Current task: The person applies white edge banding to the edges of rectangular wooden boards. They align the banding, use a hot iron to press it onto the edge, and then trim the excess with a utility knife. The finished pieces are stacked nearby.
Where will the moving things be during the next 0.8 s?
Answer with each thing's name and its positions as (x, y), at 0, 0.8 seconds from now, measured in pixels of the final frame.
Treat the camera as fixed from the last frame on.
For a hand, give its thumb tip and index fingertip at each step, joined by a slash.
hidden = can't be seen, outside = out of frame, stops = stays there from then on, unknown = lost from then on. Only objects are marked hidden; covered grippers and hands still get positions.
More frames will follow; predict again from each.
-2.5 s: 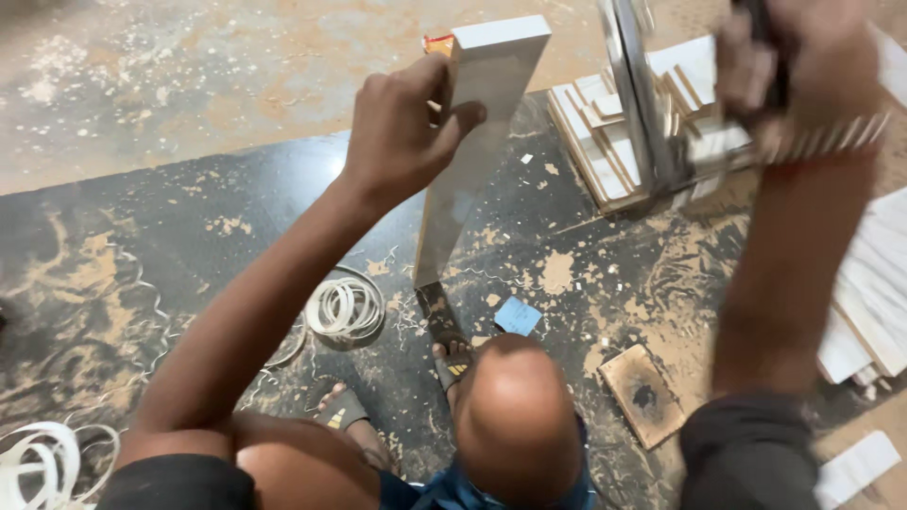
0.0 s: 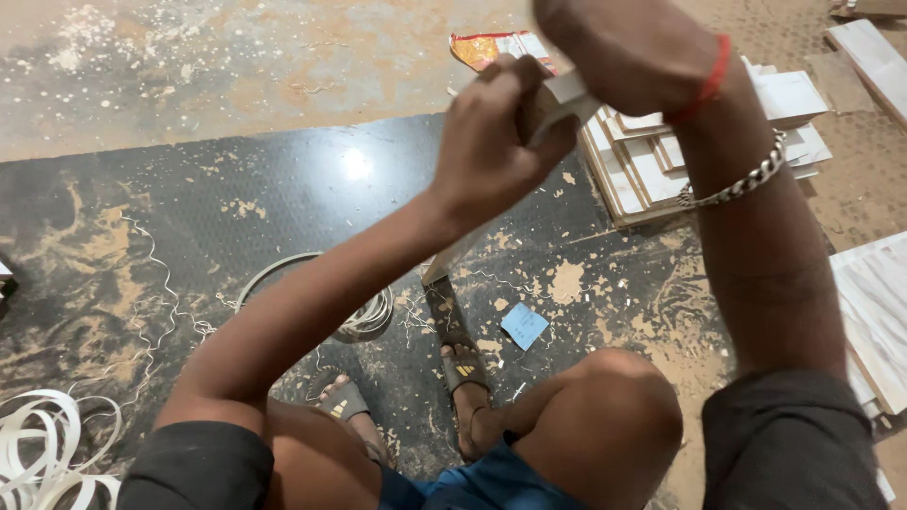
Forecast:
long white laminated board: (513, 177) (558, 123)
left hand: (568, 123)/(546, 98) (587, 126)/(572, 93)
right hand: (536, 30)/(561, 57) (452, 55)/(476, 45)

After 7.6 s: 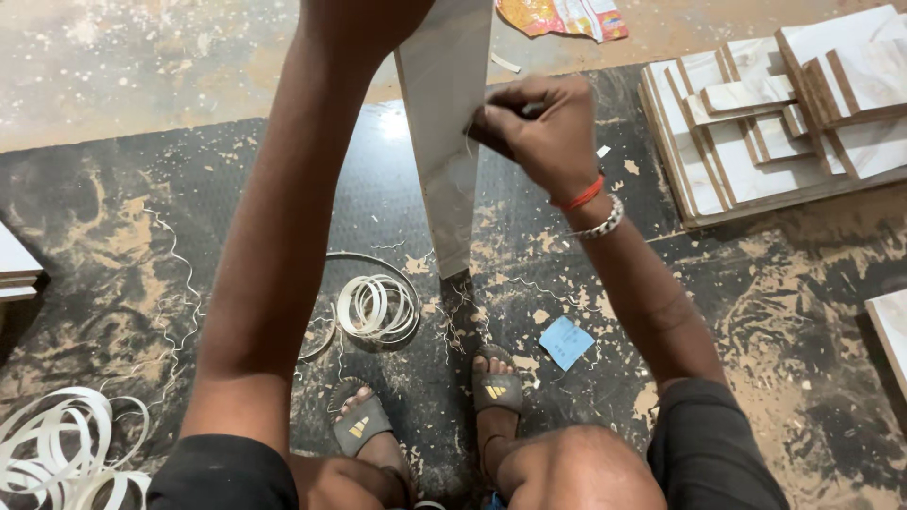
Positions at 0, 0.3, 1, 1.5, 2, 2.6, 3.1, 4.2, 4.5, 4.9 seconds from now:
long white laminated board: hidden hidden (458, 175) (470, 205) (475, 215) (491, 195) (495, 196) (473, 174) (425, 146) (490, 64)
flat slotted steel blade: (490, 135) (532, 63) (575, 43) (593, 73) (609, 95) (657, 60) outside (611, 200) (537, 275) (599, 207)
right hand: (488, 107)/(486, 99) (523, 15)/outside outside outside (614, 8)/outside outside (660, 6)/outside (621, 135)/(607, 136) (529, 204)/(516, 225) (692, 140)/(645, 161)

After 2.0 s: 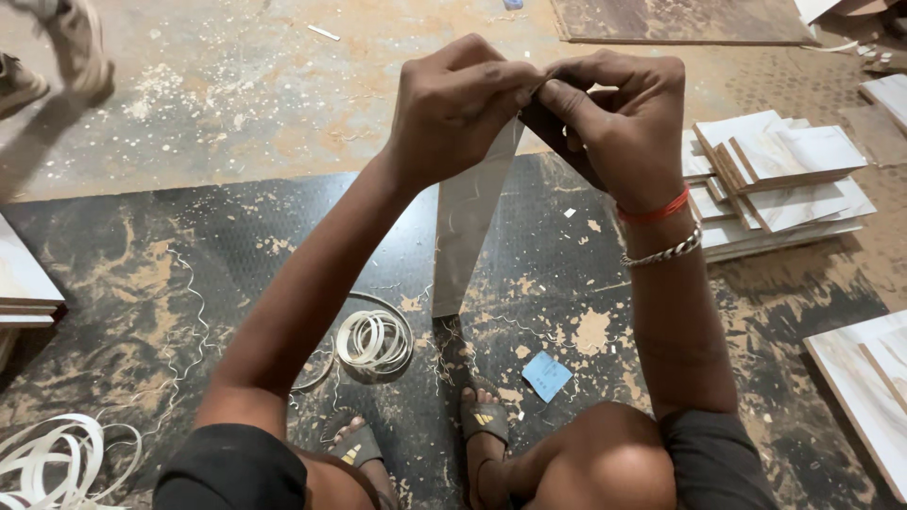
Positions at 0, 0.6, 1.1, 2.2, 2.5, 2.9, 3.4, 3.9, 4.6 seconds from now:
long white laminated board: (471, 205) (481, 188) (483, 190) (468, 188) (429, 181) (477, 130) (565, 144) (504, 194) (493, 204)
flat slotted steel blade: (553, 130) (578, 110) (615, 73) (568, 219) (517, 299) (565, 241) (547, 227) (507, 261) (591, 173)
left hand: (527, 91)/(530, 73) (461, 76)/(538, 60) (484, 85)/(557, 71) (522, 83)/(524, 55) (398, 40)/(395, 50) (265, 47)/(247, 38) (441, 89)/(476, 65) (477, 71)/(556, 80) (483, 85)/(563, 109)
right hand: (550, 81)/(544, 76) (572, 72)/(566, 61) (573, 79)/(573, 71) (570, 172)/(561, 173) (509, 239)/(499, 257) (629, 189)/(596, 204) (557, 175)/(557, 187) (499, 230)/(497, 220) (604, 115)/(603, 109)

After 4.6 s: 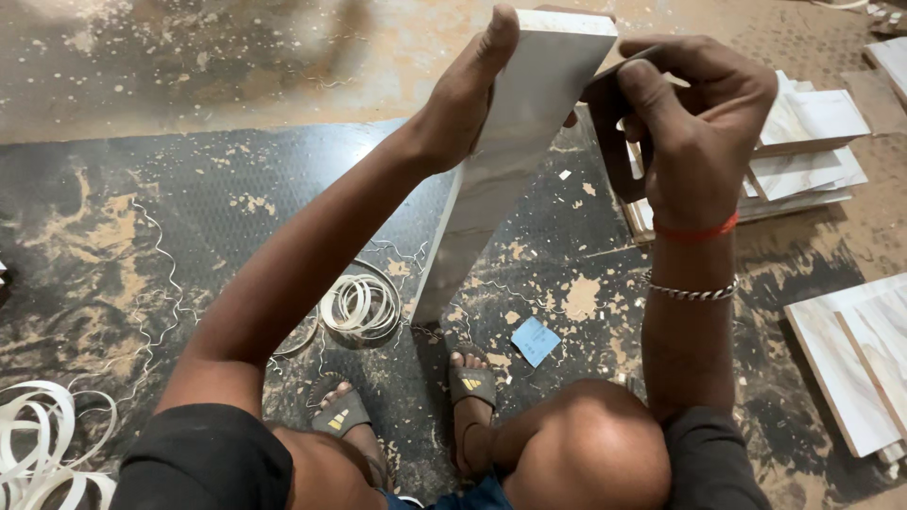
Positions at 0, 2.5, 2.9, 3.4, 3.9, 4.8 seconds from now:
flat slotted steel blade: (612, 135) (692, 123) (573, 213) (485, 189) (503, 191) (484, 191)
left hand: (497, 22)/(583, 58) (549, 15)/(596, 63) (529, 7)/(575, 49) (514, 15)/(560, 43) (529, 44)/(578, 58) (513, 43)/(573, 54)
right hand: (634, 66)/(632, 59) (779, 40)/(737, 59) (599, 186)/(575, 189) (482, 221)/(500, 174) (498, 219)/(522, 166) (479, 217)/(505, 170)

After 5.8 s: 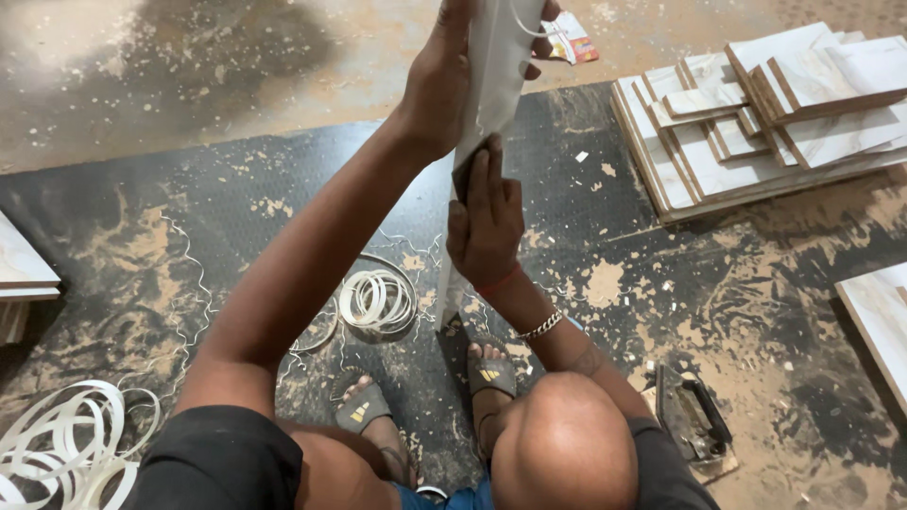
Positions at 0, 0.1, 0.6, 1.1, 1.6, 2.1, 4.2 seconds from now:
long white laminated board: (472, 142) (474, 135) (497, 109) (479, 161) (471, 157) (460, 229) (483, 180)
flat slotted steel blade: (465, 174) (465, 160) (493, 128) (533, 168) (469, 184) (489, 128) (546, 349)
left hand: outside (459, 0)/(535, 9) (483, 2)/(558, 7) (463, 23)/outside outside/(526, 47) (516, 25)/(536, 40) (456, 44)/(456, 79)
right hand: (461, 193)/(483, 142) (461, 183)/(485, 135) (489, 149)/(529, 92) (526, 188)/(560, 131) (469, 200)/(484, 151) (489, 150)/(517, 85) (542, 324)/(551, 309)

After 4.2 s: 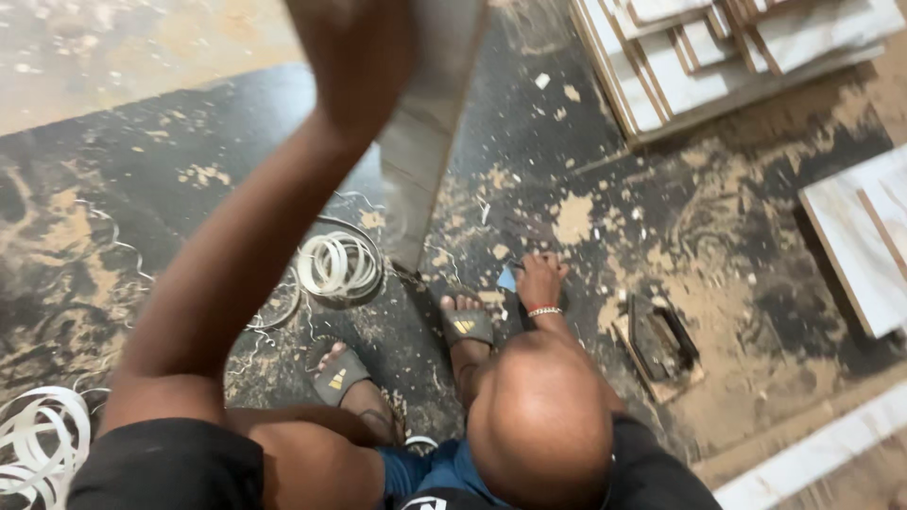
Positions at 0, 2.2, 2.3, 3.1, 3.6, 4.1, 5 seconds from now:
long white laminated board: (425, 127) (403, 136) (402, 129) (401, 120) (402, 116) (421, 126) (411, 171)
flat slotted steel blade: (520, 290) (504, 220) (504, 210) (501, 212) (514, 214) (449, 119) (450, 91)
blue sandpaper square: (509, 279) (470, 257) stops
left hand: outside/(375, 2) outside outside outside outside outside outside
right hand: (514, 267)/(522, 250) (490, 209)/(500, 195) (490, 195)/(497, 191) (528, 158)/(519, 153) (533, 161)/(490, 161) (424, 145)/(454, 49) (449, 121)/(478, 17)

